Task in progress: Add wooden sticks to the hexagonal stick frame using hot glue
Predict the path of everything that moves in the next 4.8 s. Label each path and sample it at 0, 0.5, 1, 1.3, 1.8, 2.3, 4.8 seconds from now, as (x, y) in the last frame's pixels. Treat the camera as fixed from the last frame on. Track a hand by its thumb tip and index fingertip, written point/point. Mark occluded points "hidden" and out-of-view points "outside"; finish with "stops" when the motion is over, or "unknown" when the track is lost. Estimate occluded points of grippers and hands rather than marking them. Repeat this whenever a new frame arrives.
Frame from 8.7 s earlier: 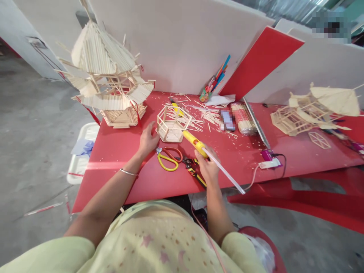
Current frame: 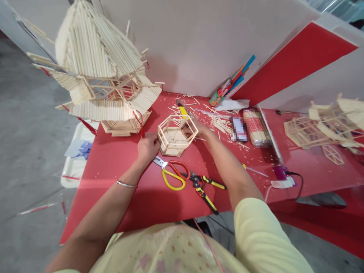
hexagonal stick frame: (177, 136) (181, 138) (184, 143) (185, 139) (179, 145) (183, 149) (183, 149)
red and yellow handled scissors: (172, 173) (172, 173) (172, 173) (172, 175) (168, 183) (170, 184) (197, 118)
black and yellow pliers: (202, 187) (202, 187) (202, 187) (202, 187) (202, 187) (202, 187) (206, 106)
left hand: (159, 140)/(161, 139) (160, 141)/(166, 138) (161, 149)/(156, 135) (170, 185)/(172, 172) (170, 195)/(169, 187) (176, 196)/(172, 190) (200, 117)/(205, 106)
right hand: (181, 133)/(183, 131) (190, 143)/(188, 139) (194, 145)/(192, 146) (194, 143)/(192, 146) (187, 148)/(188, 152) (196, 178)/(196, 163) (218, 117)/(214, 110)

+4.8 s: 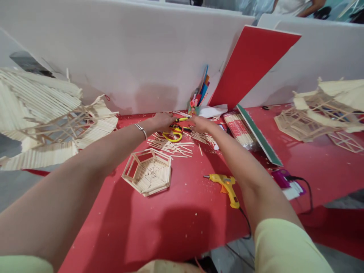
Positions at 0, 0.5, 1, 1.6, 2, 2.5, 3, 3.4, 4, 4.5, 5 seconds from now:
hexagonal stick frame: (148, 173) (148, 173) (148, 173) (143, 171) (131, 173) stops
left hand: (172, 133)/(176, 121) (179, 177)/(185, 155) (157, 229)/(158, 227) (132, 192)/(134, 186) (124, 192)/(126, 192) (122, 193)/(124, 187) (114, 202)/(116, 200) (111, 201)/(115, 199) (113, 205)/(118, 201) (154, 216)/(159, 213) (159, 201)/(162, 192)
right hand: (192, 129)/(188, 122) (223, 145)/(229, 139) (185, 188)/(185, 171) (151, 195)/(148, 191) (144, 198)/(138, 190) (166, 180)/(164, 174) (176, 155)/(176, 153) (154, 168)/(156, 165) (173, 165)/(174, 166) (187, 144)/(185, 144) (160, 142)/(161, 141)

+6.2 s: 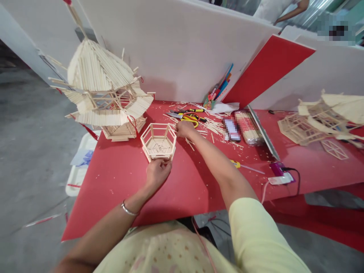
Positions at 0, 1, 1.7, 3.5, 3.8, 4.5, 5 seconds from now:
plastic pack of wooden sticks: (249, 128) (249, 128) (249, 128) (249, 128) (249, 128) (246, 122) (244, 118)
right hand: (179, 134)/(177, 131) (159, 139)/(162, 141) (158, 140)/(161, 142) (213, 114)/(211, 113) (216, 117)/(215, 115) (232, 114)/(233, 112) (243, 125)/(247, 122)

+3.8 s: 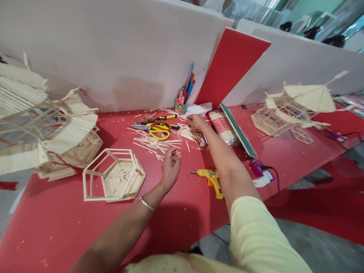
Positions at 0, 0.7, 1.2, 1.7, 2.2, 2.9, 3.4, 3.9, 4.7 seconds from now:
plastic pack of wooden sticks: (223, 127) (220, 122) (218, 119) (218, 120) (223, 125) (182, 144) (165, 232) (145, 266) outside
right hand: (188, 123)/(187, 120) (204, 117)/(206, 114) (217, 128)/(221, 123) (216, 128)/(221, 124) (221, 125)/(225, 124) (185, 172)/(181, 170) (164, 221)/(159, 212) (149, 261)/(154, 215) outside/(104, 264)

